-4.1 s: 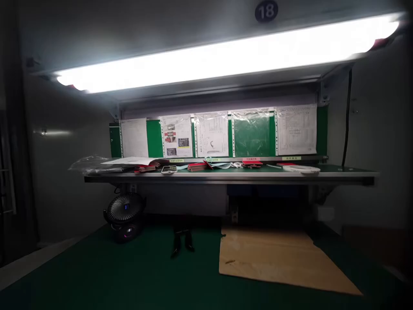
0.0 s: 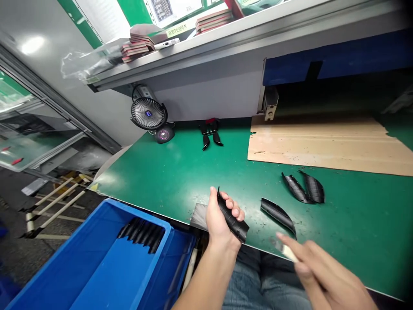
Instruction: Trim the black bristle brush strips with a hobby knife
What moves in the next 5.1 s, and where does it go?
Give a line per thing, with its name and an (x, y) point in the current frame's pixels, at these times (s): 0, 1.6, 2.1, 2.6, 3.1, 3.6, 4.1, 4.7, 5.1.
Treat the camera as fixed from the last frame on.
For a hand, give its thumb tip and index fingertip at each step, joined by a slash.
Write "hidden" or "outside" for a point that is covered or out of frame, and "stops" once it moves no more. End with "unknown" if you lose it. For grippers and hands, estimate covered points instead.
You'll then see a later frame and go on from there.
hobby knife with cream handle: (288, 252) (272, 235) (284, 238) (293, 241) (292, 252) (255, 245) (254, 247) (255, 244) (282, 248)
curved black strip: (232, 220) (234, 221) (221, 215) (228, 183) stops
curved black strip: (279, 215) (279, 215) (279, 215) (279, 215) (260, 244) (227, 214) stops
left hand: (214, 187)/(224, 198) (219, 191)/(232, 208) (210, 192)/(209, 194) (227, 163)/(228, 173) (262, 204)/(280, 226) (210, 186)/(220, 195) (209, 188)/(221, 201) (204, 188)/(220, 202) (209, 190)/(218, 195)
right hand: (301, 265)/(288, 235) (246, 235)/(248, 235) unknown

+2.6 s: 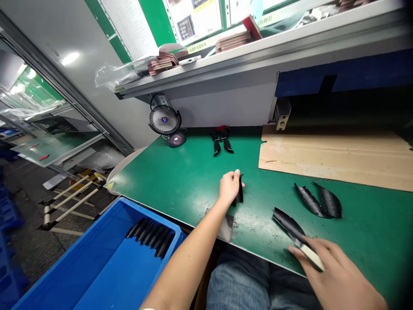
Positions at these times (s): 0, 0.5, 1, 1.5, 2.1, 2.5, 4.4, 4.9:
hobby knife with cream handle: (310, 255) (310, 265) (269, 254) (268, 256) (269, 252) (300, 259) (277, 259) (273, 256)
curved black strip: (288, 225) (275, 254) (241, 219) (239, 222) (240, 221) (240, 222) (226, 189) (226, 189)
curved black strip: (309, 201) (309, 201) (309, 201) (309, 201) (309, 201) (309, 201) (251, 231) (250, 231)
left hand: (239, 170)/(240, 179) (277, 213)/(295, 236) (224, 190)/(234, 200) (225, 192)/(236, 206) (221, 192)/(236, 207) (223, 194)/(232, 200) (227, 199)/(228, 219) (227, 202)/(227, 225)
right hand: (301, 255)/(304, 245) (316, 261)/(299, 243) (276, 264)/(265, 248) (276, 268)/(263, 253) (280, 266)/(269, 252) (277, 254)/(282, 244) (278, 271)/(271, 246) (276, 267)/(266, 249)

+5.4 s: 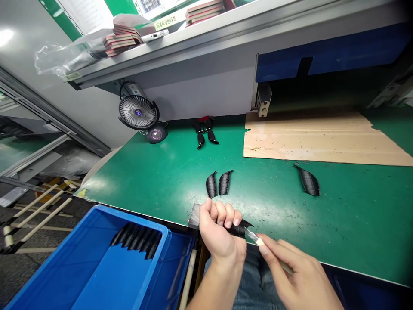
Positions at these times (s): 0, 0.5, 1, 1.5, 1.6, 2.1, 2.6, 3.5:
hobby knife with cream handle: (259, 242) (267, 240) (285, 237) (299, 205) (306, 203) (294, 232) (276, 247) (261, 244)
curved black strip: (235, 227) (234, 222) (245, 219) (275, 194) (280, 193) (283, 199) stops
curved black strip: (308, 181) (308, 181) (308, 181) (308, 181) (308, 181) (264, 207) (234, 218) (230, 227)
left hand: (211, 200)/(213, 224) (211, 196)/(211, 218) (227, 193)/(223, 207) (246, 193)/(235, 188) (248, 195)/(236, 188) (251, 190)/(258, 192) (216, 195)/(220, 213) (211, 204)/(218, 226)
right hand: (266, 254)/(256, 238) (277, 252)/(270, 233) (264, 233)/(261, 224) (287, 207)/(290, 219) (300, 200)/(303, 209) (285, 223)/(282, 222) (281, 259)/(270, 236) (268, 255)/(258, 247)

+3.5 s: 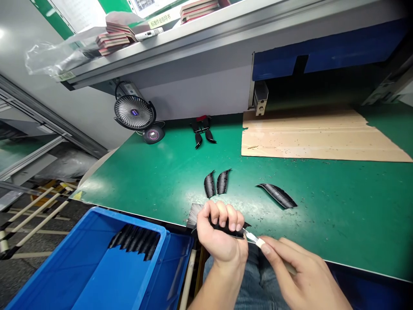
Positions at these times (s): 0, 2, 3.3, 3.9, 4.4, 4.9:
hobby knife with cream handle: (259, 243) (325, 224) stops
curved black strip: (210, 184) (212, 179) (193, 219) (206, 216) (212, 223) (213, 236)
curved black strip: (227, 227) (269, 211) stops
left hand: (208, 204)/(216, 226) (214, 188)/(213, 189) (172, 197)/(175, 197) (174, 198)/(177, 199) stops

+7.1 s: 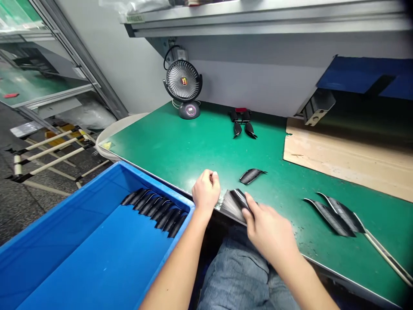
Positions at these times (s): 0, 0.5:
curved black strip: (240, 201) (278, 205)
left hand: (215, 175)/(215, 179) (226, 173)/(226, 174)
right hand: (255, 221)/(253, 203) (284, 225)/(282, 204)

